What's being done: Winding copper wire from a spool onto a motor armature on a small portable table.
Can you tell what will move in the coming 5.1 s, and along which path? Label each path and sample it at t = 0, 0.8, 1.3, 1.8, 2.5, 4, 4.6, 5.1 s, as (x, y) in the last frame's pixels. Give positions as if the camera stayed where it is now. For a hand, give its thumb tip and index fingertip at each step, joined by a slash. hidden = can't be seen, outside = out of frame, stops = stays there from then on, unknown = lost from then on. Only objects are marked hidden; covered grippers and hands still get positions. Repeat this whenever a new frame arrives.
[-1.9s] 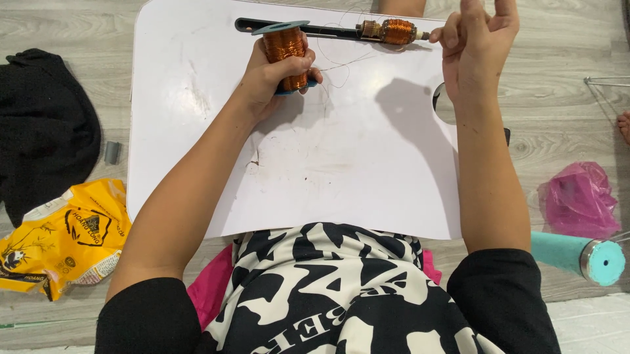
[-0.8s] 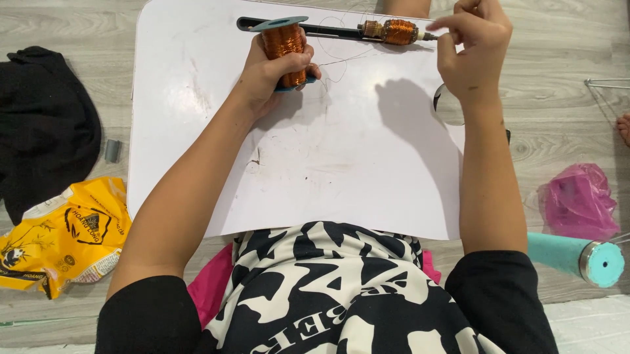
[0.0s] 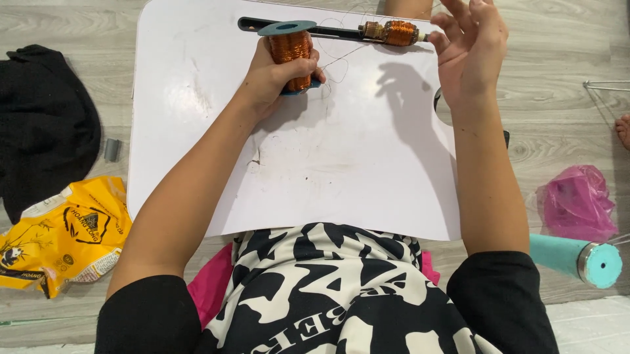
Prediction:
right hand: (476, 7)/outside (468, 8)/(477, 5) outside outside (503, 14)/(486, 6) outside/(508, 32) (509, 18)/(508, 21) outside/(501, 11)

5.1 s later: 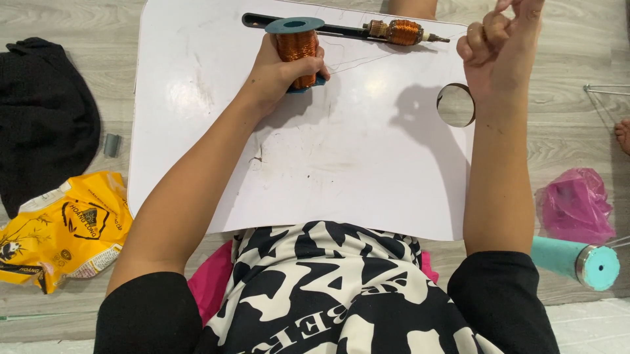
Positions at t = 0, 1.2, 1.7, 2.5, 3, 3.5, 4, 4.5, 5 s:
blue spool of copper wire: (298, 52) hidden hidden outside (303, 33) (318, 71) (367, 102) (356, 99) (350, 57)
right hand: outside/(508, 11) (456, 113)/(452, 126) (463, 107)/(462, 118) (441, 102)/(477, 58) (325, 87)/(319, 91) (362, 111)/(353, 100) (381, 67)/(374, 67) (388, 116)/(376, 113) (355, 128)/(345, 122)

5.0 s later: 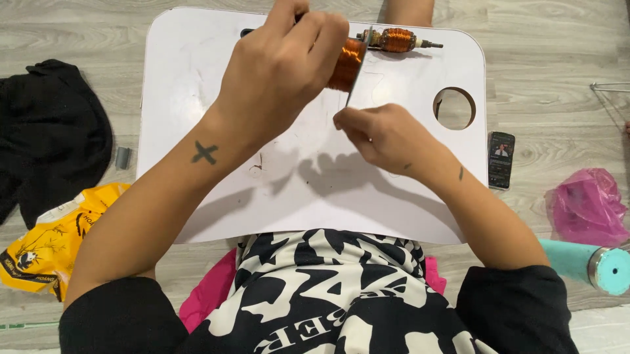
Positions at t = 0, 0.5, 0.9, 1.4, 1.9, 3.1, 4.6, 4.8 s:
blue spool of copper wire: (341, 63) (349, 104) (317, 56) (338, 101) (300, 51) (310, 76) (301, 71) (302, 71)
left hand: (326, 35)/(335, 33) (338, 85)/(340, 85) (314, 43)/(323, 31) (329, 92)/(344, 82) (295, 63)/(302, 34) (329, 107)/(320, 59) (319, 93)/(308, 55) (322, 94)/(309, 55)
right hand: (351, 131)/(342, 126) (375, 62)/(366, 67) (345, 105)/(343, 106) (372, 73)/(367, 75) (332, 114)/(327, 111) (358, 86)/(352, 90) (351, 91)/(349, 86) (354, 95)/(351, 86)

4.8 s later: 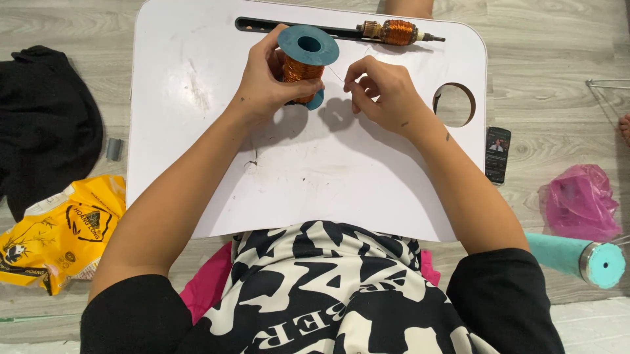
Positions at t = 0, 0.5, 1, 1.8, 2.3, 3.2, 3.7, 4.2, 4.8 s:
blue spool of copper wire: (303, 65) (297, 65) (302, 75) (303, 76) (307, 73) (308, 75) (310, 74) stops
left hand: (323, 89)/(311, 48) (318, 84)/(309, 48) (324, 94)/(315, 58) (329, 94)/(317, 57) (331, 90)/(317, 50) (330, 81)/(316, 49) (329, 86)/(318, 50) (334, 93)/(321, 58) (329, 92)/(321, 50)
right hand: (355, 91)/(352, 82) (351, 88)/(355, 83) (347, 90)/(345, 85) (342, 93)/(345, 90) (340, 98)/(342, 96) (343, 82)/(343, 79) (340, 97)/(336, 88) (340, 99)/(347, 82) (341, 101)/(349, 80)

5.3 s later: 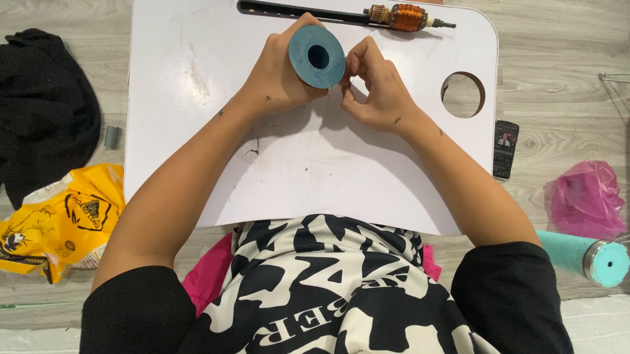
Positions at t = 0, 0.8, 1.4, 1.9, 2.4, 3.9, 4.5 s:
blue spool of copper wire: (316, 61) (306, 56) (304, 52) (307, 56) (304, 55) (334, 90) (341, 94)
left hand: (332, 85)/(327, 43) (320, 81)/(315, 38) (318, 76)/(313, 35) (320, 83)/(317, 39) (317, 81)/(314, 39) (328, 78)/(338, 52) (334, 100)/(351, 70)
right hand: (346, 92)/(353, 71) (337, 86)/(350, 60) (341, 92)/(347, 66) (339, 92)/(346, 63) (335, 83)/(340, 65) (353, 73)/(349, 74) (361, 73)/(356, 72)

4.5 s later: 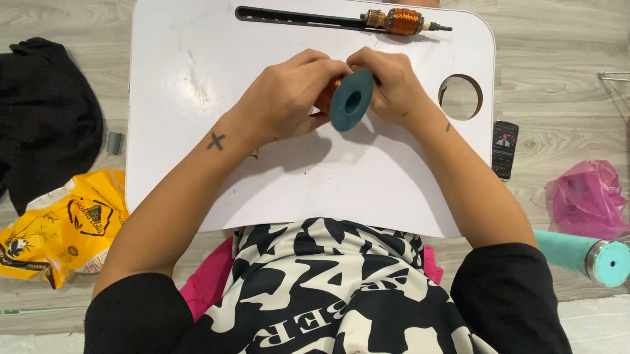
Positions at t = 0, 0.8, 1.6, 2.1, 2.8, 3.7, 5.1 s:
blue spool of copper wire: (338, 96) (320, 66) (333, 92) (311, 59) (282, 27) (246, 6) outside
left hand: (331, 102)/(347, 72) (303, 67)/(317, 41) (329, 79)/(340, 70) (314, 79)/(323, 34) (299, 49)/(289, 13) (270, 25)/outside outside
right hand: (357, 75)/(352, 75) (327, 83)/(327, 83) (360, 61)/(351, 60) (442, 26)/outside (426, 35)/(422, 29) (421, 36)/(411, 34) (429, 35)/(419, 28)

